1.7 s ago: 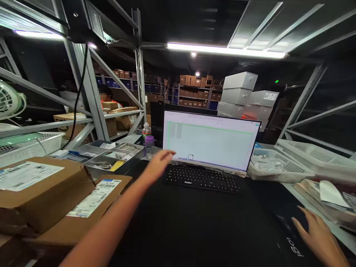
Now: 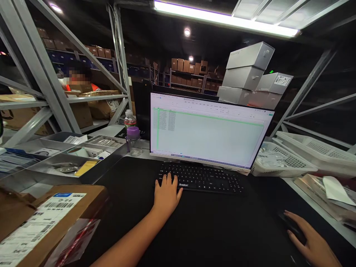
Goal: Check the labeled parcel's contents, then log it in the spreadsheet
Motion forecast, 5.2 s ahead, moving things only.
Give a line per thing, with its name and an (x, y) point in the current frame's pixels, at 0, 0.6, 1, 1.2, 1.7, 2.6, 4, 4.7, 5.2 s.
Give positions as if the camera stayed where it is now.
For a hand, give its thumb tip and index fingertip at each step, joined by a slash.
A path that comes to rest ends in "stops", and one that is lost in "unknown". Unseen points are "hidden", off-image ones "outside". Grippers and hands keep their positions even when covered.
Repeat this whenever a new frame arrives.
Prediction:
right hand: (288, 230)/(285, 214) (288, 229)/(283, 216) (288, 230)/(283, 216) (288, 229)/(282, 216) (287, 229)/(282, 217) (289, 228)/(285, 213) (185, 187)/(184, 179) (189, 185)/(186, 179) (194, 181)/(191, 176)

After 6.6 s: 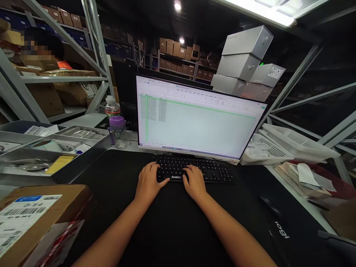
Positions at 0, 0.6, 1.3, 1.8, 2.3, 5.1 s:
left hand: (165, 177)/(160, 168) (167, 175)/(168, 172) (167, 175)/(169, 173) (167, 175)/(168, 173) (167, 174)/(168, 173) (168, 176)/(169, 168)
right hand: (185, 175)/(182, 169) (197, 169)/(192, 164) (195, 167)/(192, 159) (186, 175)/(184, 167) (186, 176)/(183, 165) unknown

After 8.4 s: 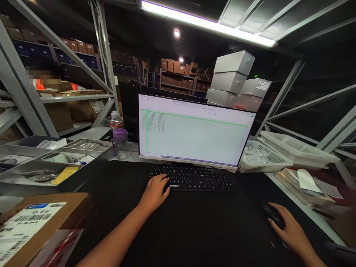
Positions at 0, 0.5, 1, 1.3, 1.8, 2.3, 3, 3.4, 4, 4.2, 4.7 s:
black computer mouse: (273, 215) (273, 216) (271, 215) (271, 215) (272, 216) (268, 213) (267, 211) (269, 212) (273, 214) (272, 214) (269, 212)
right hand: (270, 217)/(269, 204) (268, 218)/(268, 205) (267, 219)/(266, 205) (268, 219)/(266, 205) (269, 219)/(266, 205) (265, 215)/(263, 203) (264, 214)/(262, 201) (267, 215)/(264, 203) (270, 217)/(267, 203) (270, 216)/(267, 204) (264, 214)/(262, 202)

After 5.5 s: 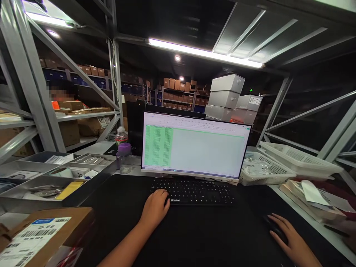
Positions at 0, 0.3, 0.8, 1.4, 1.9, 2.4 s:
right hand: (271, 230)/(267, 217) (272, 230)/(268, 217) (277, 234)/(272, 218) (278, 235)/(272, 219) (278, 236)/(274, 219) (278, 235)/(276, 224)

